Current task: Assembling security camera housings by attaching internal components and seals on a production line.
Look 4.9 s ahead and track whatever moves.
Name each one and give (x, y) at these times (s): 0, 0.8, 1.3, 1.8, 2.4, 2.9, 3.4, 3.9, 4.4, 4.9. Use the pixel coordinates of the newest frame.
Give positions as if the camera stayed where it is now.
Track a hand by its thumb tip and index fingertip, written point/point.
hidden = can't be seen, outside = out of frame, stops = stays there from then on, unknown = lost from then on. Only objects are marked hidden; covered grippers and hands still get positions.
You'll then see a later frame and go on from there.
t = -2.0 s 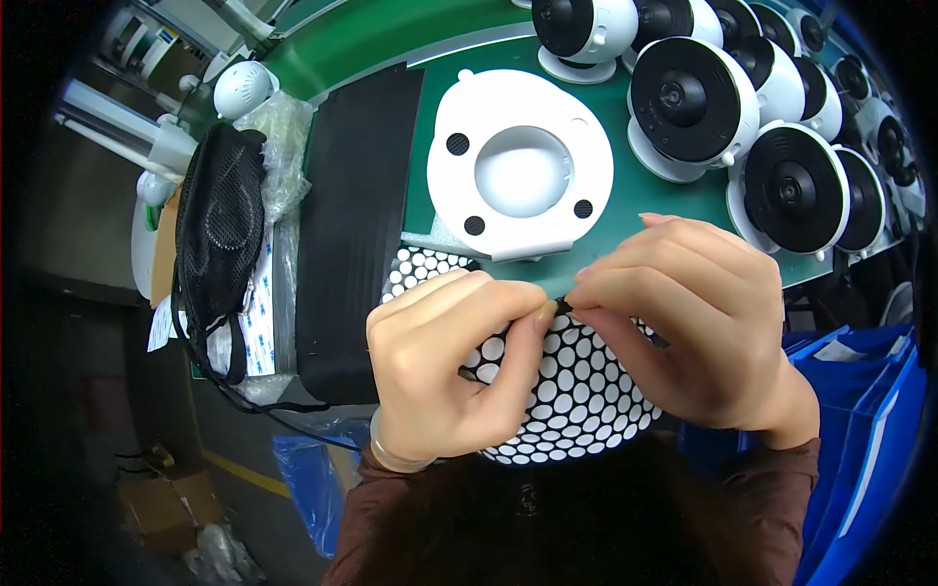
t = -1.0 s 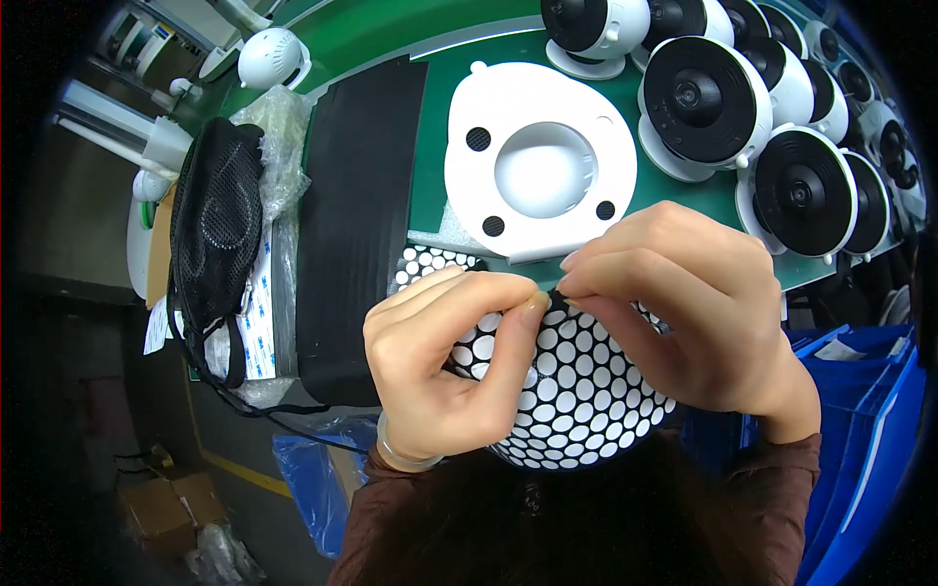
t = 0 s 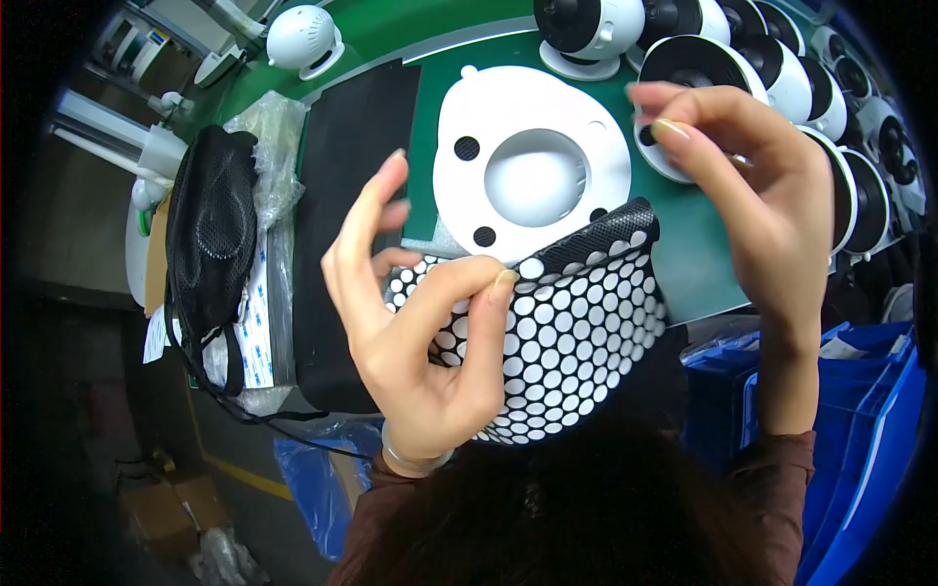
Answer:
white round camera housing with black face: (531, 158) (527, 165) (528, 146) (314, 31) (372, 21) outside stops
white round camera housing with black face: (303, 40) (303, 40) (303, 40) (303, 40) (303, 40) outside outside (514, 154) (511, 156) (525, 146)
black adhesive pad sheet with white dots: (554, 334) (548, 334) (540, 336) (430, 335) (451, 344) (453, 340) (466, 336) (562, 391) (554, 364) (562, 379)
small black round pad: (646, 135) (602, 149) (410, 33) (306, 4) hidden hidden hidden hidden hidden hidden
left hand: (488, 285)/(488, 269) (503, 275)/(497, 263) (489, 272)/(491, 263) (349, 295)/(364, 287) (389, 313)/(402, 307) (390, 307)/(404, 304) (400, 293)/(405, 285) (519, 344)/(525, 327) (517, 322)/(515, 310) (491, 317)/(506, 294)
right hand: (664, 137)/(656, 130) (621, 142)/(629, 138) (597, 145)/(572, 92) (320, 15)/outside (424, 52)/(410, 49) outside unknown

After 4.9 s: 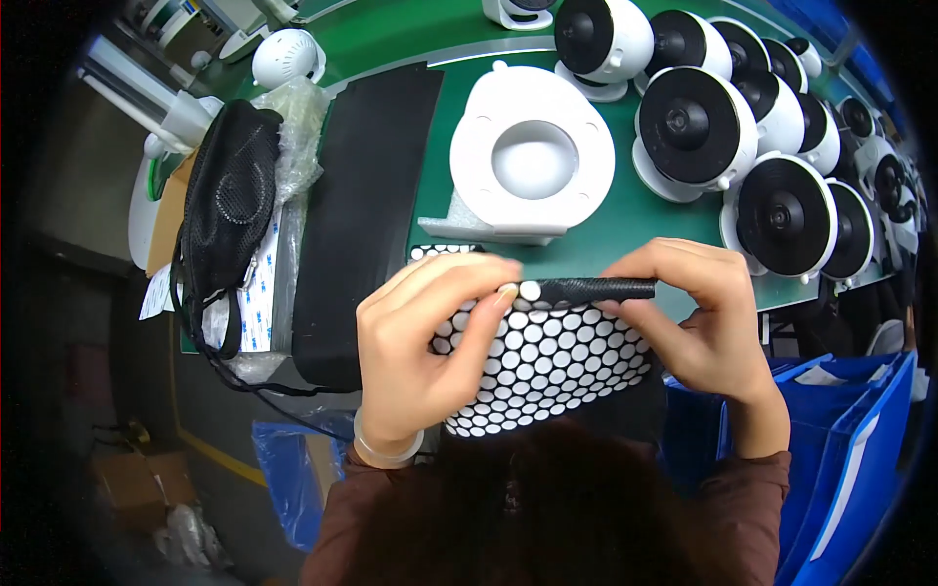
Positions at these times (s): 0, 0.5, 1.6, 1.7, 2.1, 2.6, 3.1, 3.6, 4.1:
black adhesive pad sheet with white dots: (545, 356) (560, 361) (543, 365) (544, 365) (544, 363) (510, 325) (510, 322) (513, 324) hidden
left hand: (487, 295)/(502, 276) (554, 308)/(554, 288) (530, 311)/(529, 291) (530, 308)/(529, 288) (528, 303)/(524, 287) (489, 266)/(484, 249) (513, 257)/(512, 235) (518, 260)/(517, 238) unknown
right hand: (610, 312)/(605, 281) (614, 309)/(610, 285) (593, 303)/(588, 281) (594, 302)/(591, 284) (593, 295)/(588, 274) (576, 217)/(566, 205) (530, 197)/(531, 183) (533, 195)/(534, 190) (539, 199)/(542, 192)

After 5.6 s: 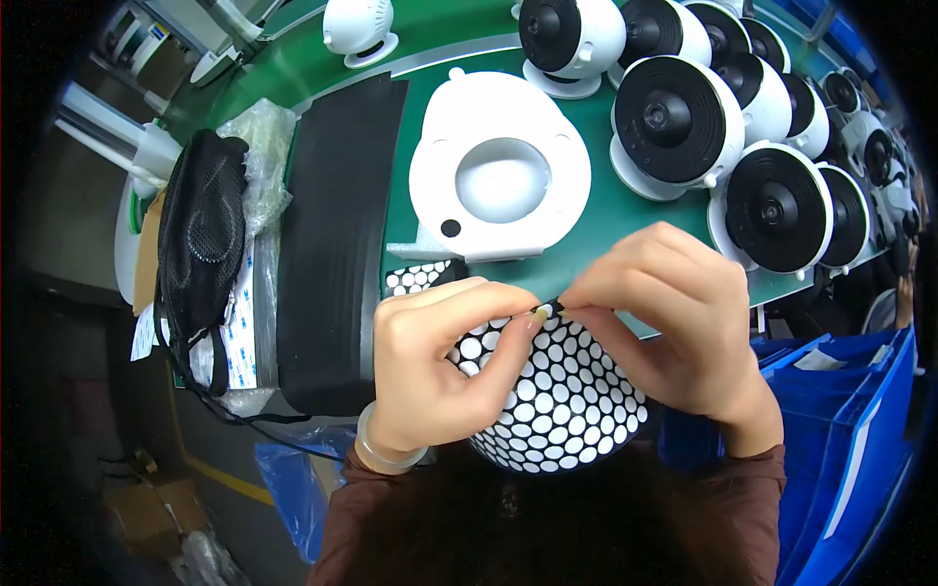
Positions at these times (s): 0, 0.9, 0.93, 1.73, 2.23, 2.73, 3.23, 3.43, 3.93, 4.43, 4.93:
black adhesive pad sheet with white dots: (557, 390) (525, 345) (523, 341) (515, 342) (541, 378) (557, 393) (546, 389) (532, 377) (525, 379) (526, 377) (518, 370)
left hand: (522, 316)/(528, 303) (483, 290)/(482, 272) (485, 287)/(483, 269) (478, 290)/(476, 272) (524, 338)/(541, 312) (545, 329)/(551, 318) (534, 320)/(541, 314) (516, 310)/(519, 300) (509, 310)/(512, 300) (515, 305)/(517, 296) (503, 305)/(505, 295)
right hand: (597, 309)/(590, 291) (598, 216)/(598, 205) (591, 215)/(591, 206) (587, 207)/(592, 183) (620, 322)/(609, 298) (610, 331)/(610, 311) (601, 322)/(599, 300) (585, 315)/(583, 298) (579, 306)/(575, 289) (585, 300)/(570, 275) (579, 308)/(570, 293)

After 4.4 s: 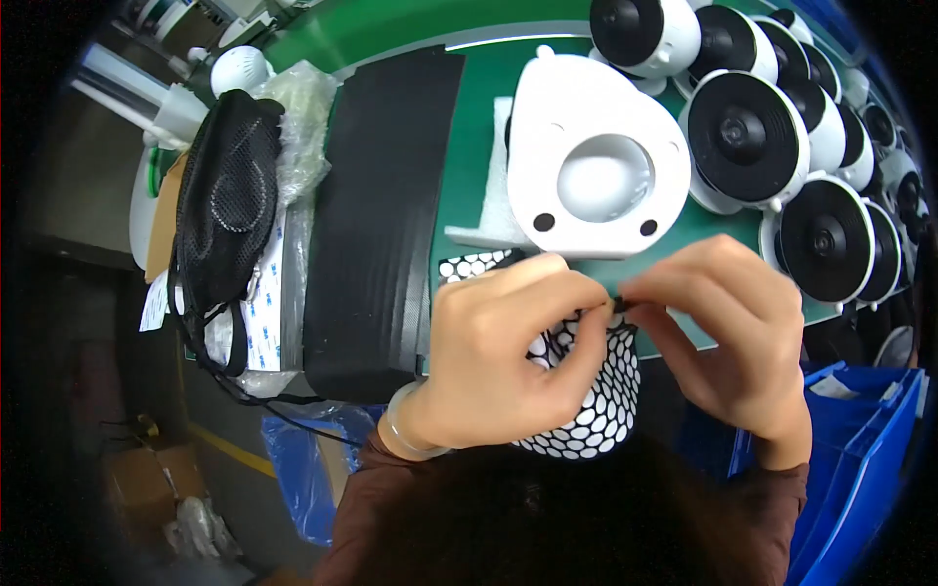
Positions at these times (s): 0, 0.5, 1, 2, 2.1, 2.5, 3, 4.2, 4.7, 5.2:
black adhesive pad sheet with white dots: (591, 388) (583, 380) (556, 340) (547, 359) (555, 365) (560, 386) (587, 399) (559, 362) (531, 366) (530, 371)
left hand: (583, 311)/(589, 303) (571, 311)/(577, 301) (536, 270)/(539, 250) (521, 300)/(524, 282) (521, 311)/(525, 291) (543, 325)/(565, 303) (596, 338)/(598, 325) (557, 293)/(546, 276) (531, 230)/(527, 232) (537, 229)/(531, 236)
right hand: (653, 313)/(650, 288) (645, 320)/(646, 306) (686, 155)/(682, 150) (701, 133)/(685, 99) (687, 140)/(666, 123) (649, 312)/(650, 273) (653, 338)/(655, 305) (681, 279)/(689, 263) (593, 135)/(602, 119) (600, 118)/(616, 112)

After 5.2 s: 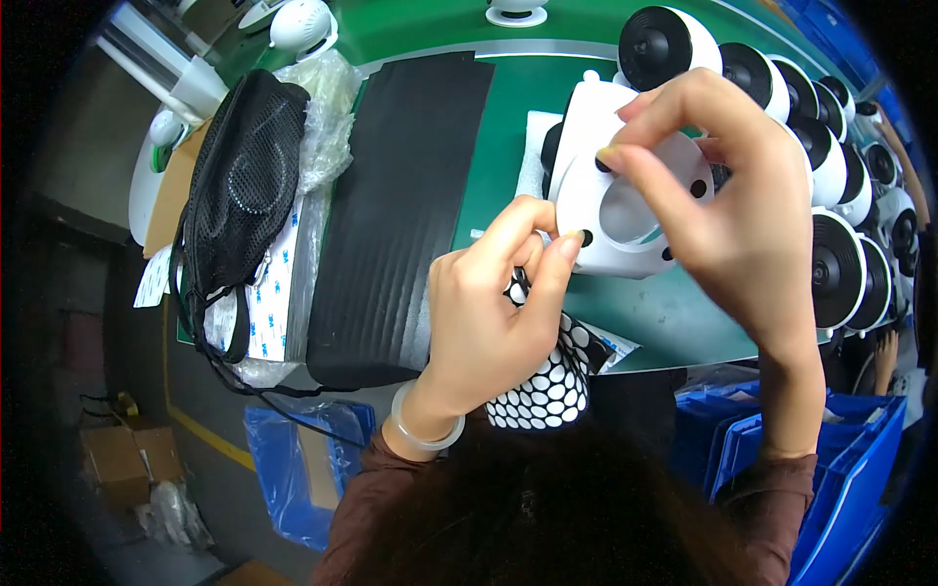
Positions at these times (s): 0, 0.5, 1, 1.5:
white round camera housing with black face: (623, 179) (573, 82) outside outside
black adhesive pad sheet with white dots: (548, 374) (482, 357) (475, 372) (474, 385)
small black round pad: (585, 237) (499, 10) hidden hidden
small black round pad: (668, 253) (599, 52) hidden hidden
small black round pad: (699, 188) (645, 25) hidden hidden
left hand: (566, 239)/(560, 244) (461, 238)/(467, 221) (454, 286)/(469, 300) (466, 302)/(479, 314)
right hand: (639, 142)/(655, 139) outside/(561, 17) (475, 3)/(477, 2) (520, 38)/(516, 40)

